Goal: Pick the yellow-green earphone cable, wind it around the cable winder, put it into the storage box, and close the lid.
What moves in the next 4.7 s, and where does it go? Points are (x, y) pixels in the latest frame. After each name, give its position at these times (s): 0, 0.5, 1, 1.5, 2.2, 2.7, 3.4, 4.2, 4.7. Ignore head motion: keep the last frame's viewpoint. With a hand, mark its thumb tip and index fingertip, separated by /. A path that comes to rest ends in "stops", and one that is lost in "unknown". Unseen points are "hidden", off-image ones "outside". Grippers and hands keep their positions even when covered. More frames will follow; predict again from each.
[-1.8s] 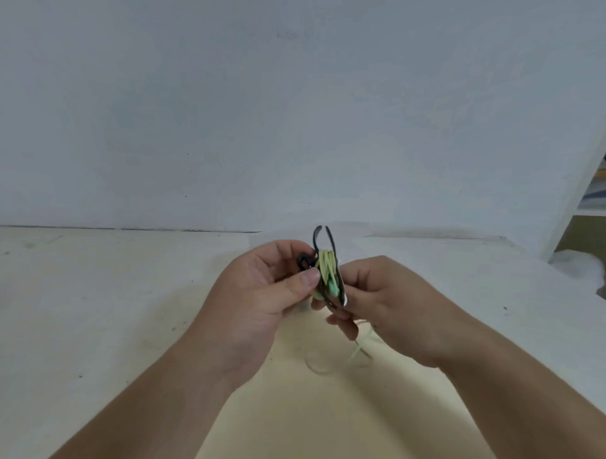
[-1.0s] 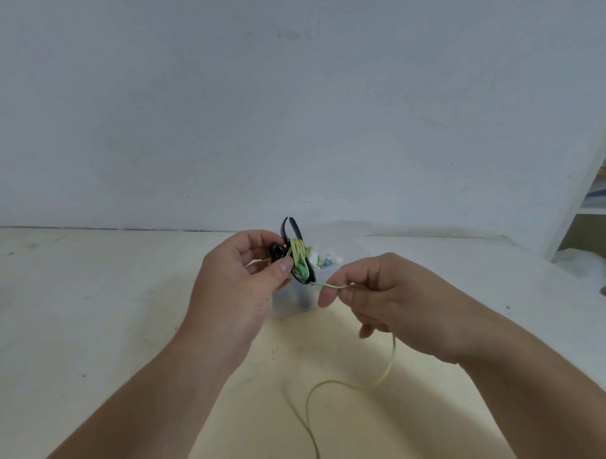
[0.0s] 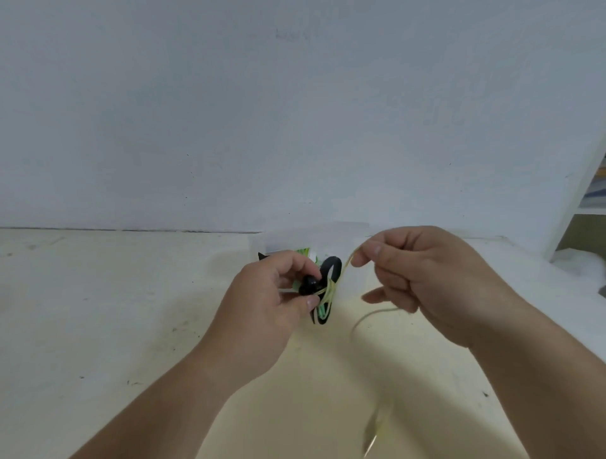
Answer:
black cable winder: (325, 288) (325, 265) (313, 267) (334, 292) (298, 258) (297, 259) (313, 275) (330, 274) (296, 268)
yellow-green earphone cable: (329, 292) (327, 271) (318, 277) (337, 297) (301, 263) (298, 264) (318, 281) (332, 278) (301, 275)
left hand: (313, 299)/(323, 280) (318, 283)/(317, 258) (306, 282)/(307, 261) (328, 306)/(333, 284) (292, 268)/(291, 254) (288, 268)/(292, 254) (309, 287)/(310, 269) (328, 291)/(322, 264) (292, 274)/(292, 258)
right hand: (365, 248)/(355, 271) (326, 288)/(329, 320) (312, 312)/(319, 340) (352, 252)/(368, 276) (316, 304)/(310, 331) (330, 294)/(330, 324) (336, 273)/(335, 296) (328, 280)/(334, 315) (314, 305)/(312, 332)

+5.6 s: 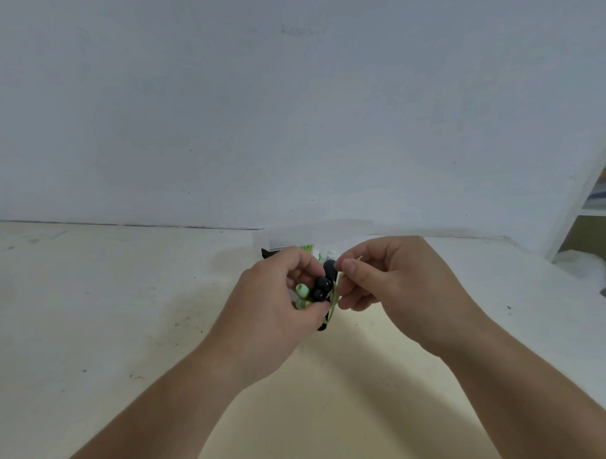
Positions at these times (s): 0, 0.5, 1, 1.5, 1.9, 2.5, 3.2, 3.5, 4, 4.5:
black cable winder: (326, 288) (326, 288) (331, 289) (333, 287) (335, 296) (340, 277) (332, 274) (324, 279) (328, 286) (330, 293)
yellow-green earphone cable: (327, 298) (317, 295) (324, 293) (324, 292) (328, 296) (324, 286) (331, 287) (323, 293) (326, 298) (329, 302)
left hand: (328, 303)/(329, 281) (336, 305)/(329, 278) (339, 302)/(329, 276) (338, 305)/(340, 281) (346, 309)/(345, 282) (339, 295)/(348, 260) (318, 273)/(329, 264) (309, 283)/(308, 270) (316, 287)/(311, 266) (317, 299)/(319, 294)
right hand: (343, 264)/(336, 276) (336, 270)/(340, 279) (340, 260)/(339, 277) (346, 255)/(344, 273) (332, 268)/(329, 277) (322, 263)/(355, 259) (333, 270)/(316, 237) (332, 284)/(310, 241) (335, 286)/(311, 256) (339, 285)/(316, 250)

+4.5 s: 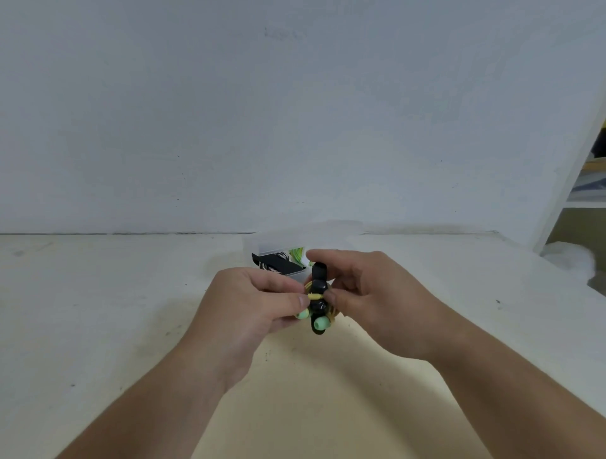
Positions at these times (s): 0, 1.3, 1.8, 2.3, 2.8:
black cable winder: (319, 296) (342, 243) (312, 250) (310, 258) hidden
yellow-green earphone cable: (318, 305) (339, 249) (313, 256) (314, 260) hidden
clear plastic storage box lid: (303, 236) (303, 236) (303, 236) (294, 235) (293, 247)
left hand: (307, 302)/(308, 297) (279, 261)/(271, 208) (283, 272)/(274, 209) (269, 269)/(248, 214) (283, 305)/(261, 233)
right hand: (329, 287)/(305, 252) (336, 229)/(341, 250) (322, 231)/(339, 249) (369, 263)/(368, 226) (336, 302)/(317, 233)

